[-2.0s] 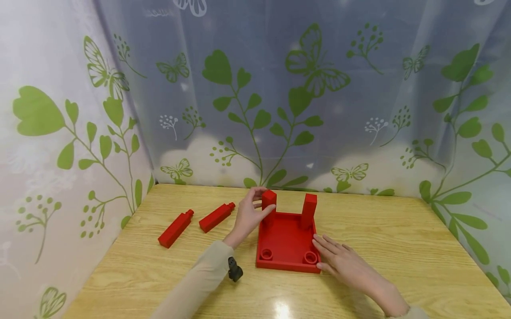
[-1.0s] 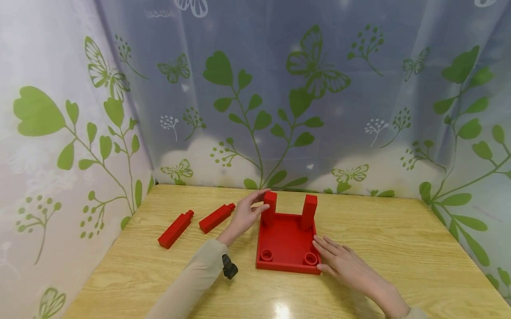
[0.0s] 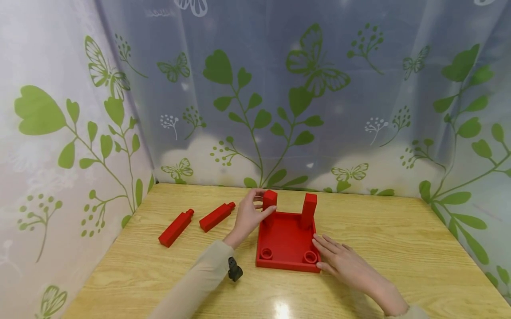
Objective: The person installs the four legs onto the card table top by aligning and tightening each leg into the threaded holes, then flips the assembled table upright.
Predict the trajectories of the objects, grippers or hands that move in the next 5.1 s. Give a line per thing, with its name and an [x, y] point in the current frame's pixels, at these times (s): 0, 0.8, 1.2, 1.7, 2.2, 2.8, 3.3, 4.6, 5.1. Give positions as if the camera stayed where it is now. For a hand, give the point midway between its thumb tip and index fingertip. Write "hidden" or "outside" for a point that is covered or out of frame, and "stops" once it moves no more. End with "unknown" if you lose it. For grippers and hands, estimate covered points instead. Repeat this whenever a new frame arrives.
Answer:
left hand: [271, 197] [269, 196] [270, 196] [272, 195] [272, 195] [259, 199] [233, 203] [216, 203] [221, 196]

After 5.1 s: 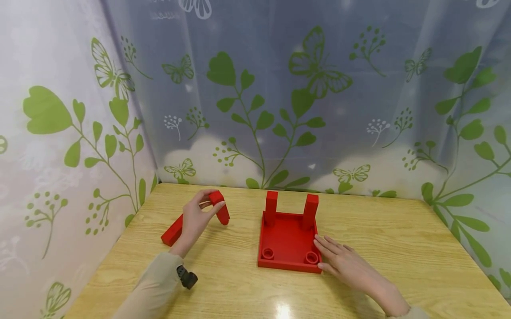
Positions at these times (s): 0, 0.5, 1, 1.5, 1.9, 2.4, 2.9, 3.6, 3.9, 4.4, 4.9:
red table leg: [220, 206] [239, 210] [270, 217] [304, 228] [315, 238] [316, 241] stops
left hand: [224, 196] [242, 198] [273, 203] [305, 214] [317, 222] [319, 227] [319, 227] [325, 233] [325, 233] [322, 231] [318, 230]

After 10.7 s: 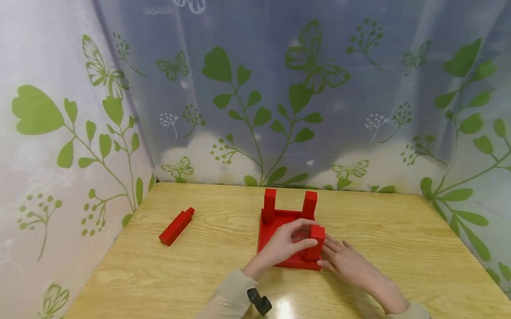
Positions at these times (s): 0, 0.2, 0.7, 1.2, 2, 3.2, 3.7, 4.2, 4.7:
red table leg: [176, 227] [176, 227] [176, 227] [176, 227] [177, 223] [175, 225] [187, 208] [211, 205] [238, 211]
left hand: [315, 230] [311, 228] [281, 225] [241, 218] [190, 215] [177, 223] [189, 206] [212, 197] [241, 198]

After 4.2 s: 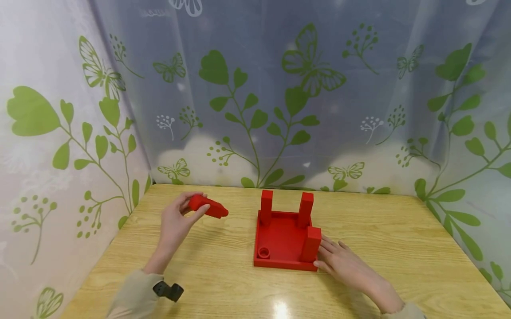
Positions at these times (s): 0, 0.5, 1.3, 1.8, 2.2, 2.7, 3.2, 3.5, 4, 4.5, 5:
red table leg: [208, 206] [235, 213] [263, 234] [264, 239] stops
left hand: [209, 198] [238, 199] [268, 218] [270, 223] [272, 224] [273, 226] [271, 223] [270, 223] [271, 223] [272, 226] [269, 227]

